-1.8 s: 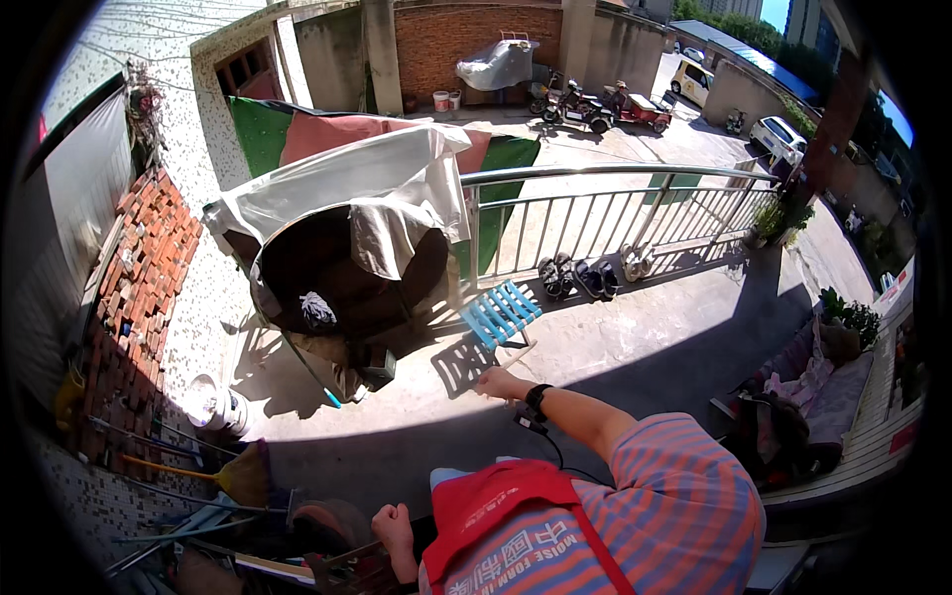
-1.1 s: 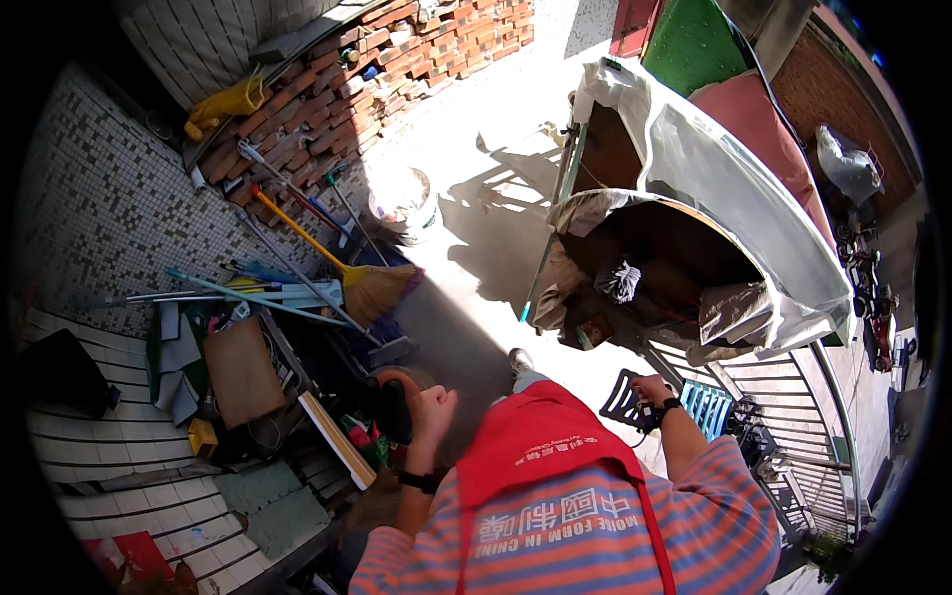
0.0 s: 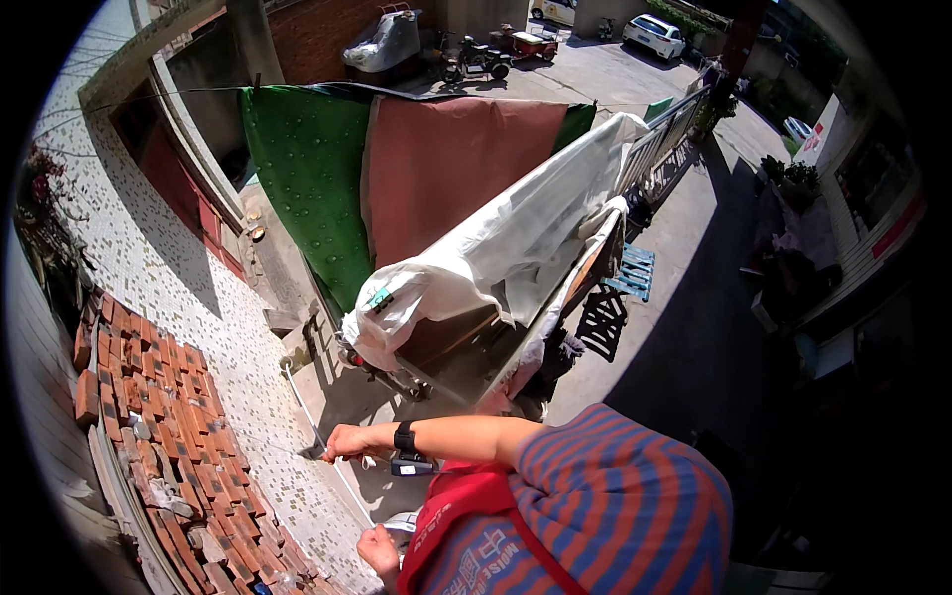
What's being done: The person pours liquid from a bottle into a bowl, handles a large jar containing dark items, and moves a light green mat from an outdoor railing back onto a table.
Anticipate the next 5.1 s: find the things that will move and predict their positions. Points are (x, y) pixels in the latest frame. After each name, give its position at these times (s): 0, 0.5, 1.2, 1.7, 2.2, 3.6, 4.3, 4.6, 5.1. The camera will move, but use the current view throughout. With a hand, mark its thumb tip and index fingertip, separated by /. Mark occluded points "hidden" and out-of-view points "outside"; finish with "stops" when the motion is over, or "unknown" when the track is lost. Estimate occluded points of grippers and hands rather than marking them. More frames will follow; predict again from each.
light green mat: (659, 109) (659, 109) (659, 109) (659, 109) (659, 109) hidden (645, 141) (646, 145) (656, 97)
keys with white strap: hidden hidden (625, 449) (698, 446) (743, 373) (747, 179) (722, 119) (713, 110) hidden
left hand: (379, 531)/(386, 543) (332, 481)/(336, 494) (468, 429)/(459, 429) (592, 396)/(585, 394) (660, 313)/(652, 316) (661, 127)/(656, 131) (654, 135)/(644, 131) (650, 140)/(646, 141) (660, 85)/(657, 88)
right hand: (325, 457)/(334, 463) (280, 413)/(288, 421) (635, 417)/(625, 417) (727, 416)/(721, 432) (761, 351)/(759, 361) (738, 164)/(735, 163) (710, 111)/(709, 113) (699, 103)/(698, 105) (669, 101)/(660, 95)

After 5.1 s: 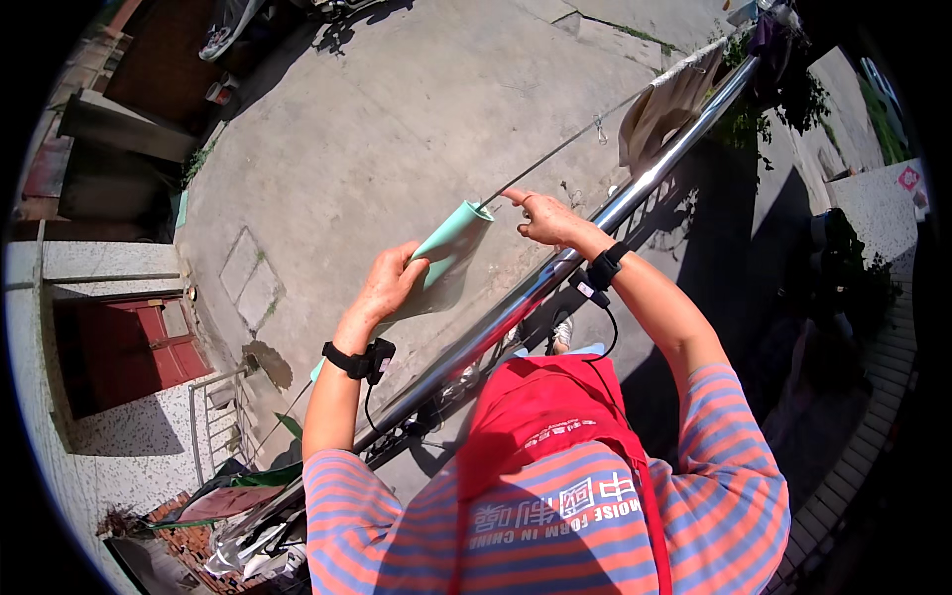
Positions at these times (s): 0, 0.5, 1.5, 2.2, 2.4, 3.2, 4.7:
light green mat: (436, 268) (434, 289) (420, 291) (422, 274) (330, 303) (485, 588) outside
yellow clothes clip: hidden (480, 227) (553, 172) (575, 171) (590, 172) (605, 141) hidden
keys with white strap: hidden hidden (579, 234) (592, 229) (606, 212) hidden hidden
left hand: (422, 263)/(420, 264) (397, 278)/(398, 280) (391, 280)/(393, 278) (350, 321)/(350, 304) (241, 397)/(236, 374) outside outside
right hand: (520, 226)/(501, 193) (487, 230)/(472, 218) (559, 178)/(549, 189) (582, 152)/(574, 168) (594, 154)/(588, 168) (596, 184)/(599, 189) outside

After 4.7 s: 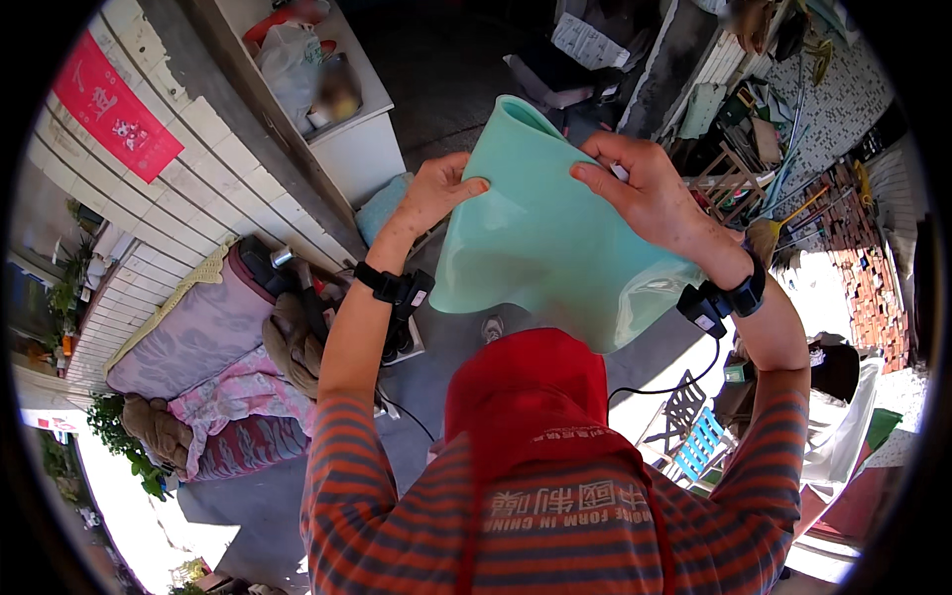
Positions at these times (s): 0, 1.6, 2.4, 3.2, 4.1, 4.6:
light green mat: (550, 238) outside outside outside outside outside
left hand: (487, 181)/(490, 174) (403, 9)/(407, 12) outside outside outside outside
right hand: (584, 173)/(589, 171) outside outside outside outside outside

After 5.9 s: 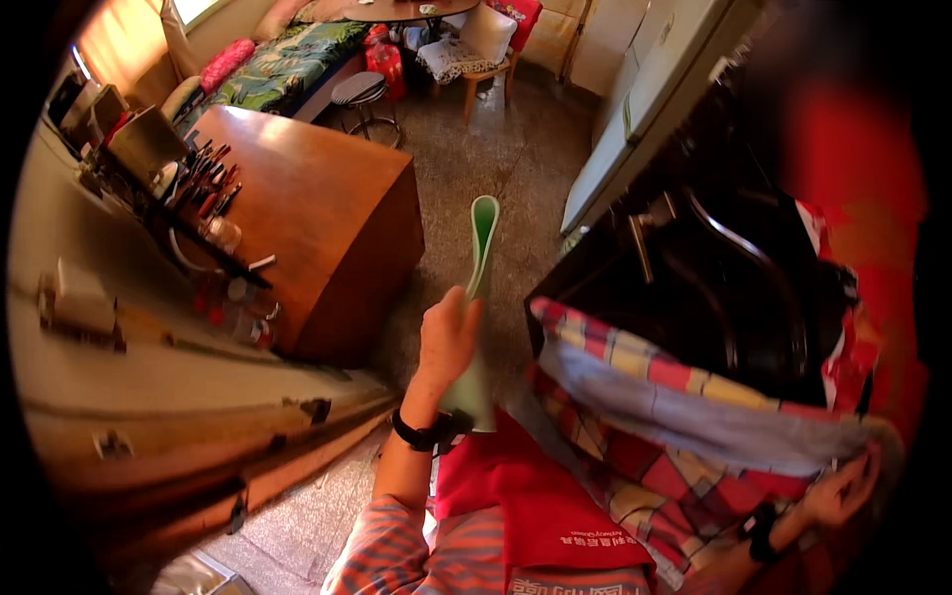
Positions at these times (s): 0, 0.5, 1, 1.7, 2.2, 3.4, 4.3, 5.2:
light green mat: (479, 290) (479, 62) outside outside outside outside outside outside
red and yellow plaid door curtain: (684, 439) (684, 364) hidden hidden hidden hidden hidden hidden
left hand: (475, 302)/(462, 308) (477, 74)/(468, 81) outside outside outside outside outside outside
right hand: (872, 443)/(884, 430) (827, 302)/(833, 305) (580, 156)/(581, 161) outside outside outside outside outside

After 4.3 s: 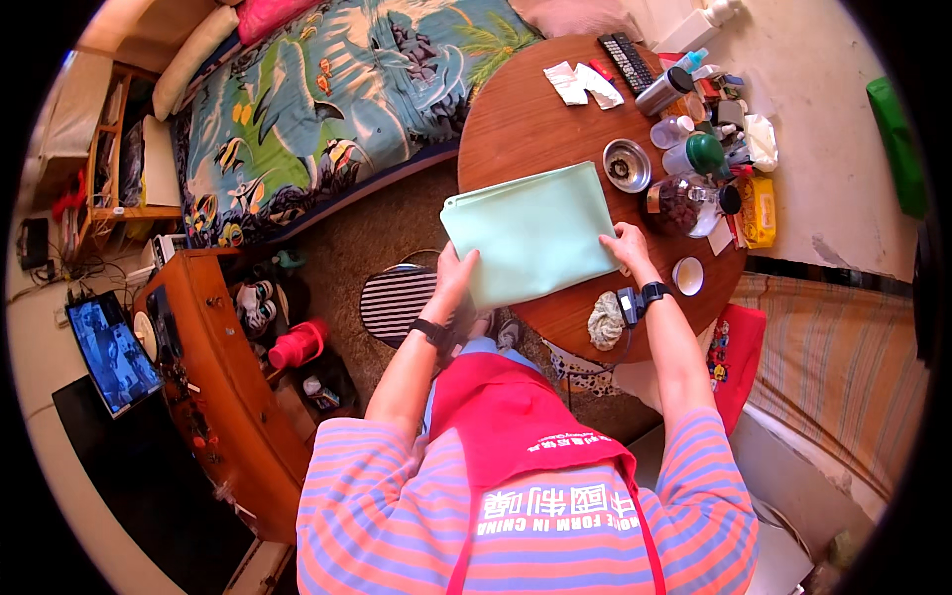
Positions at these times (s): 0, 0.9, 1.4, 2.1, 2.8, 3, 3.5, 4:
light green mat: (531, 235) (554, 222) (554, 234) (554, 234) hidden hidden hidden hidden
keys with white strap: hidden hidden (619, 377) hidden hidden outside outside outside
dark brown door: (312, 584) (312, 584) (312, 584) (312, 584) (312, 584) (312, 584) (312, 584) outside
left hand: (475, 250)/(468, 242) (524, 179)/(524, 175) (532, 308)/(534, 292) (440, 536)/(429, 529) outside outside outside outside
right hand: (600, 236)/(610, 233) (566, 283)/(569, 278) (605, 339)/(599, 334) (441, 557)/(438, 561) outside outside outside outside

